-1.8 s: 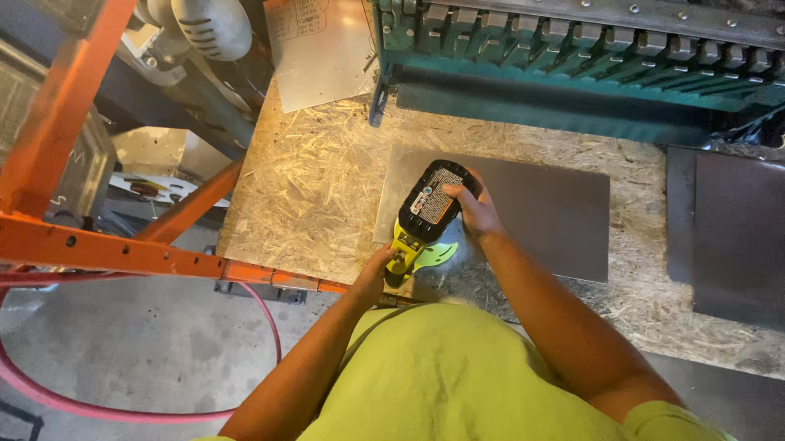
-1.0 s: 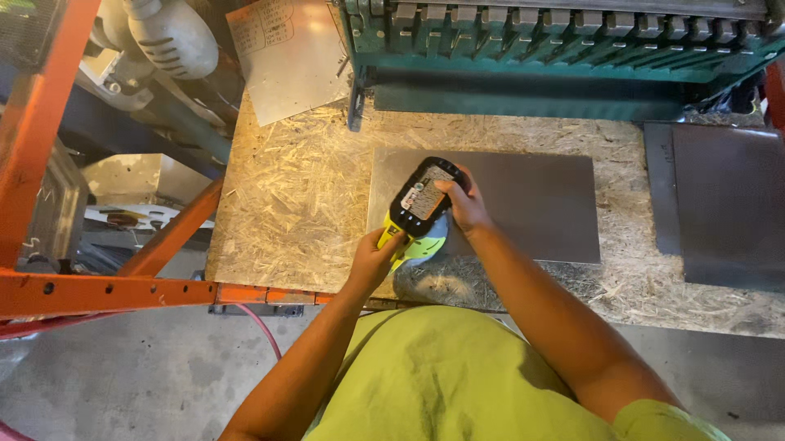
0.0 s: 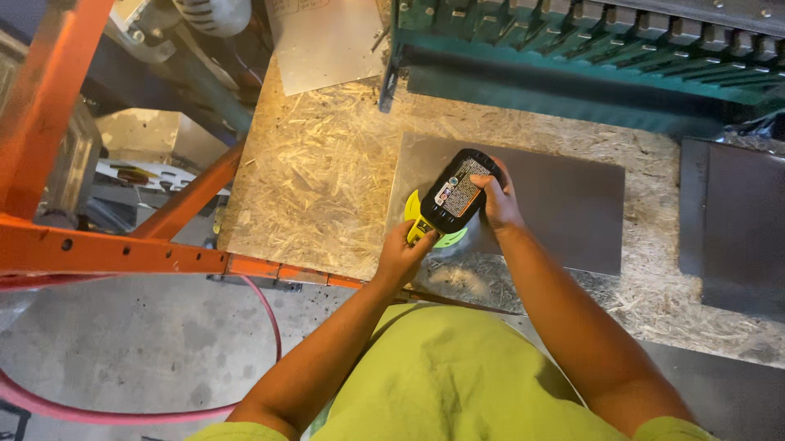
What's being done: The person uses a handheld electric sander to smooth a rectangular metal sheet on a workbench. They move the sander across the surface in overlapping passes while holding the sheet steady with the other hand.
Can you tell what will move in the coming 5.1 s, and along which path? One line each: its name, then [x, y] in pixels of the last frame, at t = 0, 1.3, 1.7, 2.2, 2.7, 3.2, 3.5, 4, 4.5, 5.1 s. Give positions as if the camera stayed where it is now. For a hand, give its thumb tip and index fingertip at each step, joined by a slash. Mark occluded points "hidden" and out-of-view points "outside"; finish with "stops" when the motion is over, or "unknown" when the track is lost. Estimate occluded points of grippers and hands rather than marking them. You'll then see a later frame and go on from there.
yellow-green cordless sander: [446, 206] [434, 192] [457, 179] [483, 163] [478, 140] [445, 131] [426, 133] [416, 145] [407, 181] [405, 200]
left hand: [437, 234]/[430, 239] [418, 216]/[416, 224] [448, 202]/[444, 213] [481, 189]/[471, 200] [476, 163]/[466, 176] [442, 155]/[438, 168] [416, 153]/[415, 164] [406, 165]/[406, 177] [397, 206]/[396, 216] [395, 226]/[394, 237]
right hand: [468, 178]/[473, 161] [517, 231]/[563, 216] [510, 241]/[562, 212] [504, 248]/[563, 214] [507, 251]/[561, 215] [512, 252]/[563, 213] [507, 244]/[565, 213] [508, 251]/[561, 213] [515, 253]/[560, 215] [523, 255]/[560, 216]

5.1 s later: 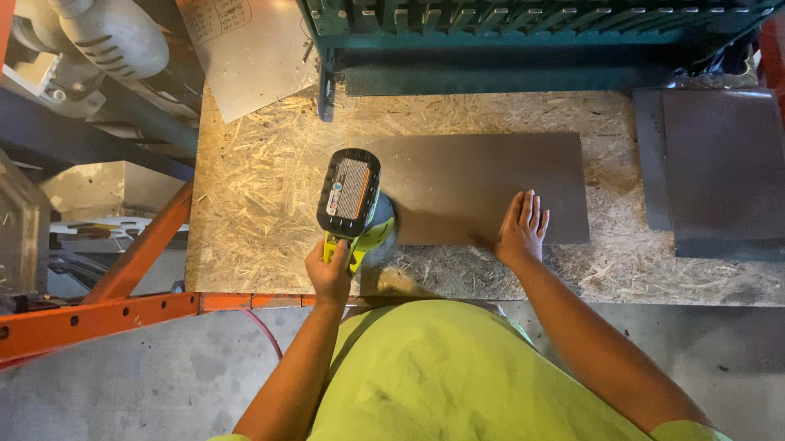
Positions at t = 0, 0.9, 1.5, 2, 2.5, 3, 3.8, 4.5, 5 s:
yellow-green cordless sander: [352, 212] [364, 131] [383, 128] [422, 127] [458, 125] [484, 130] [444, 123] [365, 128] [362, 130]
left hand: [346, 241]/[349, 251] [354, 151]/[357, 162] [373, 149]/[373, 160] [410, 148]/[410, 158] [446, 147]/[444, 160] [475, 152]/[470, 163] [436, 146]/[436, 161] [359, 147]/[362, 157] [358, 152]/[363, 161]
right hand: [491, 240]/[520, 195] [470, 233]/[520, 192] [479, 241]/[519, 193] [475, 240]/[521, 194] [493, 230]/[520, 195] [493, 230]/[521, 191] [542, 229]/[557, 177] [529, 222]/[559, 177] [528, 221]/[557, 177]

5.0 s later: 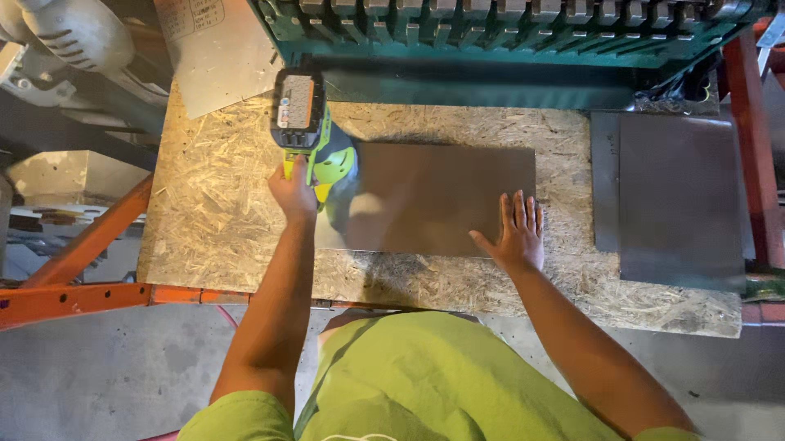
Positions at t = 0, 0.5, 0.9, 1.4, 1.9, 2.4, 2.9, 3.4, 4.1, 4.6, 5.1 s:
yellow-green cordless sander: [307, 135] [362, 136] [399, 143] [416, 168] [408, 192] [410, 214] [377, 218] [309, 211] [273, 207] [311, 192] [322, 143]
left hand: [302, 156]/[307, 165] [352, 155]/[354, 167] [387, 168]/[387, 180] [404, 194]/[404, 206] [399, 220]/[399, 234] [399, 246]/[398, 255] [370, 248]/[373, 258] [305, 239]/[310, 249] [270, 234]/[275, 245] [303, 219]/[307, 231] [314, 171]/[317, 185]
right hand: [471, 234]/[503, 193] [474, 235]/[505, 192] [495, 236]/[505, 194] [476, 240]/[505, 195] [488, 229]/[505, 196] stops

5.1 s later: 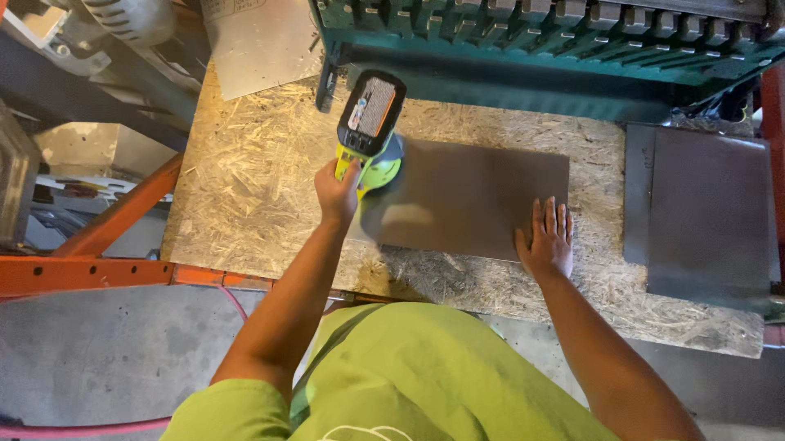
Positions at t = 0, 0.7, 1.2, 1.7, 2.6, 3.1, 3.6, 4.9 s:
yellow-green cordless sander: [369, 135] [367, 128] [385, 180] [427, 211] [327, 197] [322, 189] [346, 156] [436, 124]
left hand: [358, 162]/[359, 176] [354, 150]/[356, 164] [370, 207]/[369, 218] [406, 238]/[403, 243] [318, 223]/[318, 232] [311, 216]/[315, 228] [336, 180]/[339, 195] [423, 144]/[418, 160]

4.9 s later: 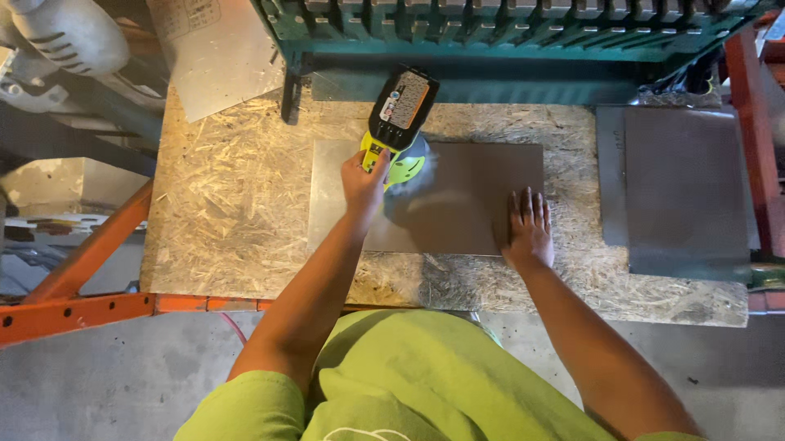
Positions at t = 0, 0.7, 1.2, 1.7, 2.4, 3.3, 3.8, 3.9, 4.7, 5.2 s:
yellow-green cordless sander: [399, 129] [440, 139] [423, 183] [427, 206] [422, 205] [423, 197] stops
left hand: [388, 151]/[386, 166] [429, 162]/[424, 179] [414, 210]/[411, 225] [417, 236]/[413, 242] [437, 215]/[427, 228] [425, 199]/[431, 229] [427, 200]/[436, 233] [435, 201]/[436, 230] [442, 162]/[448, 141] [427, 150]/[426, 135]
right hand: [493, 234]/[511, 192] [493, 231]/[512, 192] [453, 245]/[462, 254] [449, 175]/[453, 160] [439, 160]/[436, 152] [428, 268]/[428, 237] [402, 275]/[409, 263] [398, 275]/[406, 260] [418, 278]/[423, 267] [416, 261]/[421, 253]

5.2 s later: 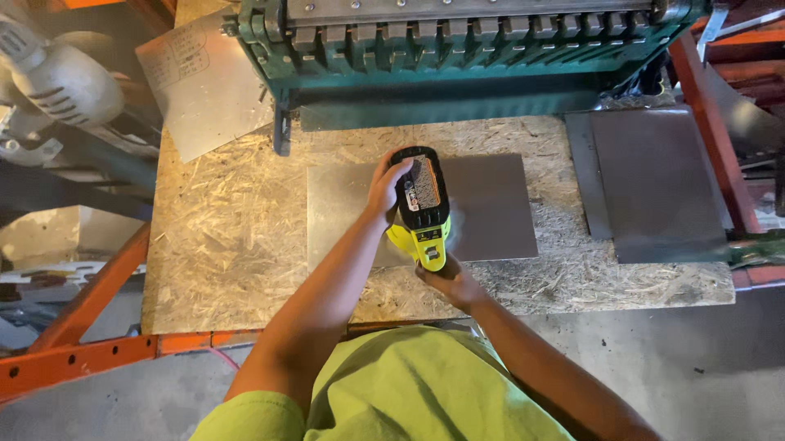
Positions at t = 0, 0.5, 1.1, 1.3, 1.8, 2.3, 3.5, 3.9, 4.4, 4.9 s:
yellow-green cordless sander: [421, 207] [424, 228] [419, 235] [420, 220] [413, 188] [426, 162] [505, 157] [479, 150] [439, 151] [444, 155]
left hand: [417, 165]/[415, 151] [416, 186]/[414, 169] [354, 214]/[340, 193] [358, 233]/[346, 202] [362, 245]/[343, 205] [360, 246]/[341, 205] [378, 269]/[346, 207] stops
right hand: [417, 270]/[421, 262] [416, 256]/[420, 261] [416, 266]/[424, 289] [417, 253]/[427, 265] [403, 216]/[409, 234] [419, 188]/[422, 209] [497, 180]/[501, 189] [472, 170]/[479, 186] [437, 171]/[443, 191] [440, 179]/[449, 200]

